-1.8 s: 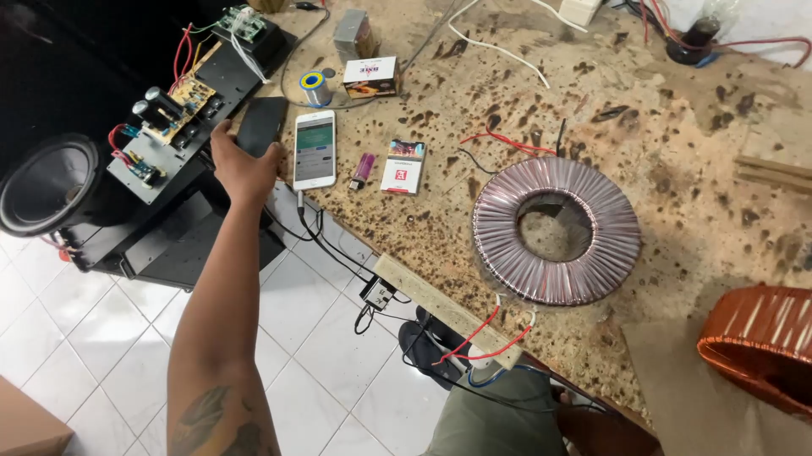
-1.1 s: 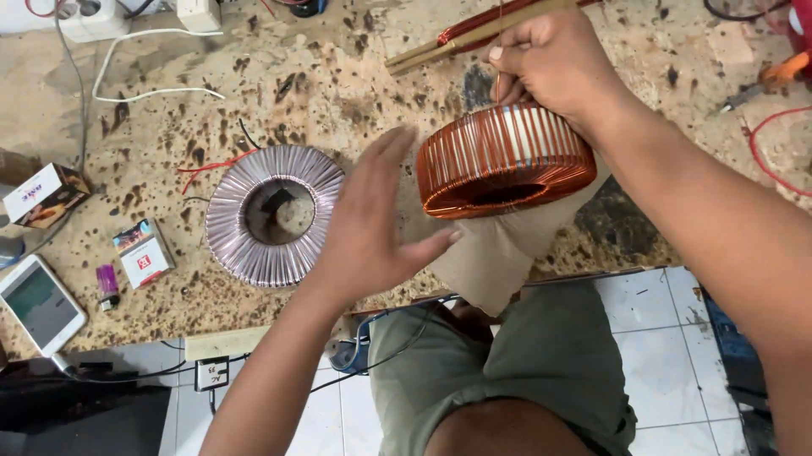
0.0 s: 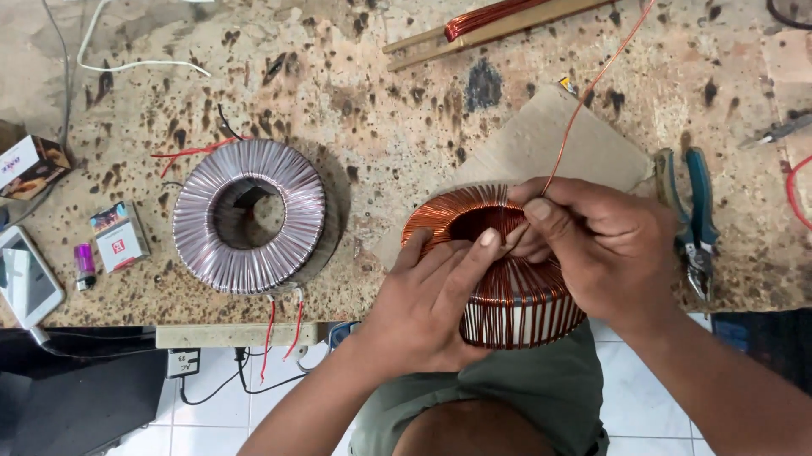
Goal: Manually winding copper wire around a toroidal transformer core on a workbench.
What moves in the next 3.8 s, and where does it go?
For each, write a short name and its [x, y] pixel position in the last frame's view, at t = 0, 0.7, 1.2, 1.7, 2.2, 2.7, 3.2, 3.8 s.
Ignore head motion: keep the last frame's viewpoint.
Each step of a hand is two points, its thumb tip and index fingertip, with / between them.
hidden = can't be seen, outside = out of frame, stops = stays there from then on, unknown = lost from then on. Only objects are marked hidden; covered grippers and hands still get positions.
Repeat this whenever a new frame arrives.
copper-wound toroidal core: [497, 263] [547, 250] [515, 177] [522, 162] [517, 155] [523, 153] [523, 159] [547, 152]
strand of copper wire: [556, 165] hidden hidden [500, 71] [491, 103] [596, 275] [598, 283] hidden
left hand: [507, 332]/[485, 240] [524, 320]/[504, 178] [507, 230]/[462, 90] [506, 224]/[454, 122] [505, 217]/[458, 118] [509, 216]/[462, 128] [494, 218]/[467, 128] [525, 222]/[476, 125]
right hand: [530, 205]/[515, 191] [558, 163]/[548, 149] unknown

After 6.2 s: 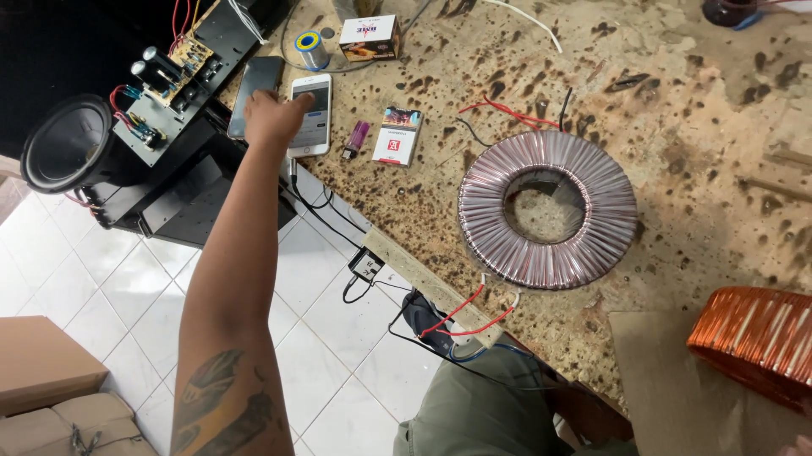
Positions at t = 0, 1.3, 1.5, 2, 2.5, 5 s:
copper-wound toroidal core: [759, 345] [810, 342] outside outside outside outside
left hand: [311, 95]/[278, 100] [751, 341]/[742, 311] outside outside outside outside

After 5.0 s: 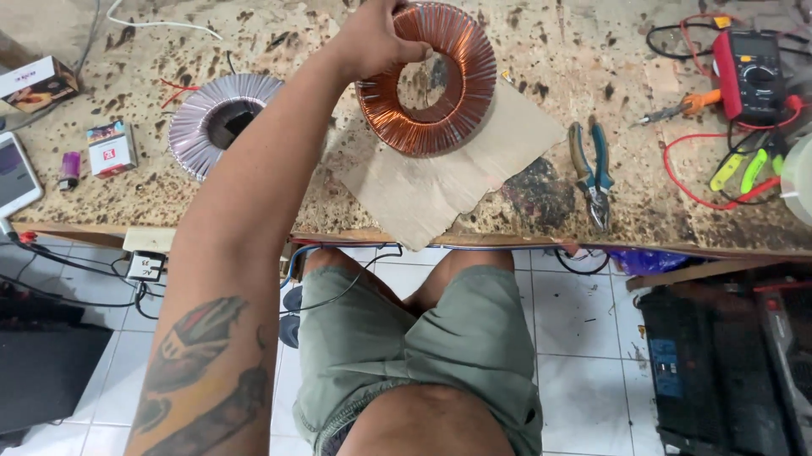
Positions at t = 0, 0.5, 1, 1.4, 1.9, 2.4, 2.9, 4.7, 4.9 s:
copper-wound toroidal core: [426, 81] [432, 89] [436, 91] [440, 94] [444, 103] [446, 100] [445, 93] [447, 78] [446, 90]
wooden shuttle loaded with copper wire: hidden [543, 299] [462, 175] [417, 36] [423, 49] [537, 1] outside stops
strand of copper wire: hidden [410, 284] [410, 284] [410, 284] [410, 284] [410, 284] hidden hidden outside
left hand: [427, 53]/[418, 22] [441, 65]/[417, 25] unknown
right hand: [754, 340]/[753, 319] [574, 416]/[573, 401] [485, 181]/[479, 218] [501, 54]/[459, 70] [472, 55]/[463, 56] [518, 8]/[523, 16] outside/[516, 9] outside outside/[416, 25]

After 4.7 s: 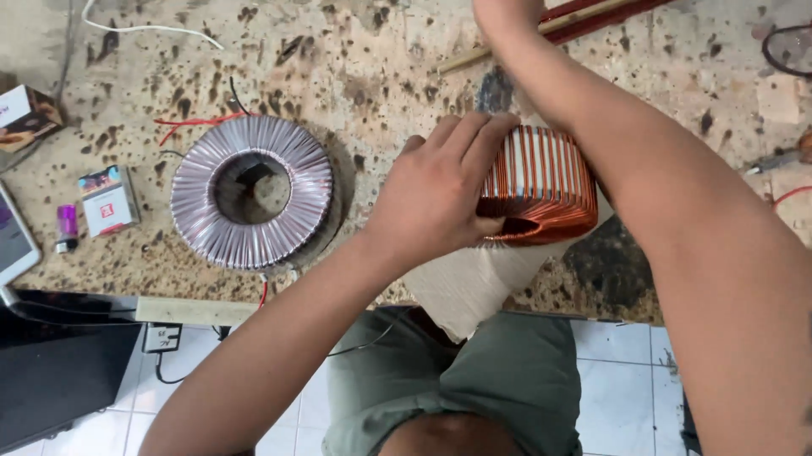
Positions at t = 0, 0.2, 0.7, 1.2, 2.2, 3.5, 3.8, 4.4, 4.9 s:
copper-wound toroidal core: [528, 187] [523, 198] [522, 202] [522, 195] [499, 282] [527, 191] [524, 193] [533, 186] [528, 191]
strand of copper wire: hidden [496, 34] [526, 70] [570, 70] [605, 202] [638, 251] [643, 300] [588, 275] [578, 271]
left hand: [505, 223]/[505, 126] [508, 233]/[503, 126] [502, 230]/[491, 124] [512, 222]/[504, 120] [501, 319]/[510, 316] [500, 209]/[489, 94] [517, 229]/[499, 102] [495, 228]/[520, 109] [491, 227]/[491, 122]
right hand: outside [484, 42]/[473, 70] [495, 120]/[497, 115] [511, 104]/[511, 96] [540, 259]/[536, 251] [552, 250]/[517, 226] [559, 332]/[526, 303] [506, 279]/[496, 267] [492, 269]/[485, 250]

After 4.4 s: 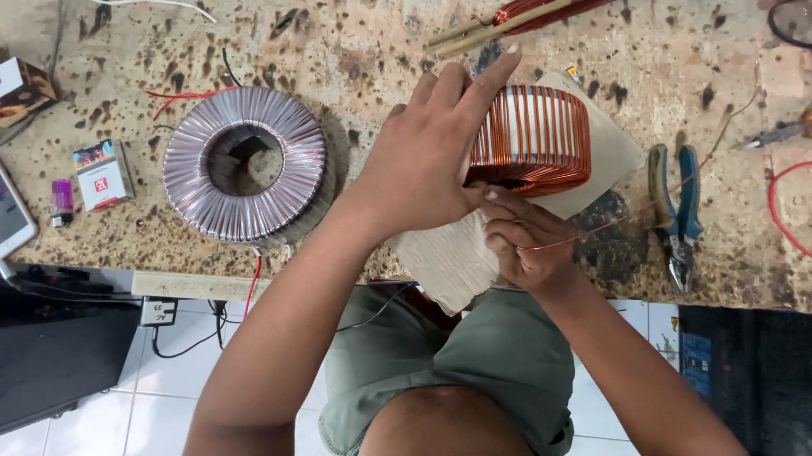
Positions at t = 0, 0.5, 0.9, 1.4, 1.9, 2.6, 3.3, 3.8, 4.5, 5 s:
copper-wound toroidal core: [523, 142] [516, 144] [497, 141] [491, 147] [487, 150] [482, 149] [481, 155] [482, 153] stops
blue-handled pliers: [676, 215] [676, 215] [676, 215] [676, 215] [676, 215] [695, 233] [595, 234] [565, 240] [568, 237] [569, 264]
strand of copper wire: [577, 237] [568, 234] [570, 234] [558, 242] [512, 243] [559, 253] [516, 255] [633, 194] [630, 183] [617, 195]
left hand: [485, 188]/[509, 58] [479, 184]/[477, 68] [485, 203]/[459, 166] [499, 185]/[510, 182] [486, 190]/[503, 211] [482, 192]/[489, 225] [475, 195]/[477, 232] [479, 193]/[491, 224] [481, 188]/[479, 228] [485, 191]/[487, 227]
right hand: [495, 240]/[486, 230] [482, 233]/[477, 215] [477, 227]/[469, 207] [478, 234]/[467, 209] [559, 289]/[577, 261] [708, 268]/[713, 258] [646, 247]/[625, 219] [585, 241]/[606, 190] [588, 218]/[603, 192] [574, 248]/[597, 199]

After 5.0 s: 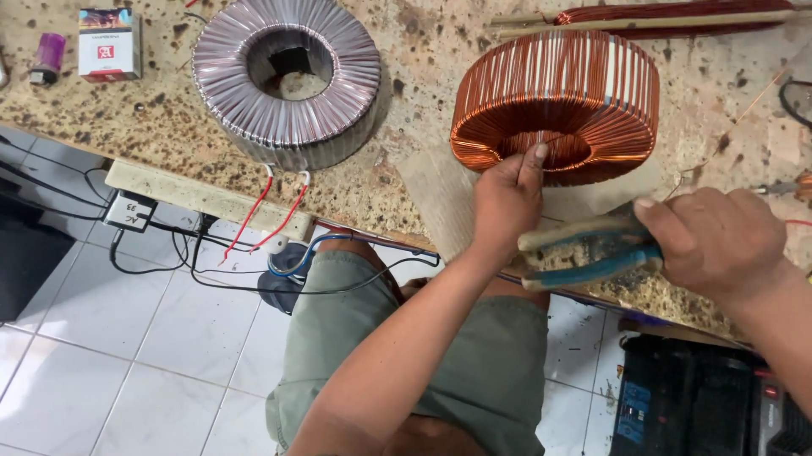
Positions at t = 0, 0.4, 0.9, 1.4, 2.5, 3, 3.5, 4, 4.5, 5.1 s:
blue-handled pliers: [606, 247] [605, 225] [639, 168] outside [384, 28] [596, 23] [759, 92] [720, 282] [724, 305] [724, 305]
strand of copper wire: [685, 175] [711, 152] [743, 106] [604, 221] [595, 221] [588, 223] [579, 228] [603, 232] [648, 220] [643, 211]
left hand: [543, 154]/[534, 193] [539, 155]/[530, 196] [539, 150]/[525, 195] [535, 152]/[519, 198] [540, 152]/[526, 200] [541, 154]/[518, 200] [544, 150]/[538, 198] [542, 149]/[544, 198] [533, 149]/[539, 178] [522, 164]/[532, 173]
right hand: [615, 231]/[651, 185] [652, 205]/[672, 182] [662, 194]/[690, 165] [734, 47]/outside [435, 37]/[402, 19] [659, 31]/outside [765, 149]/[808, 101] [716, 307]/[747, 295] [557, 189]/[561, 167] [537, 149]/[542, 145]

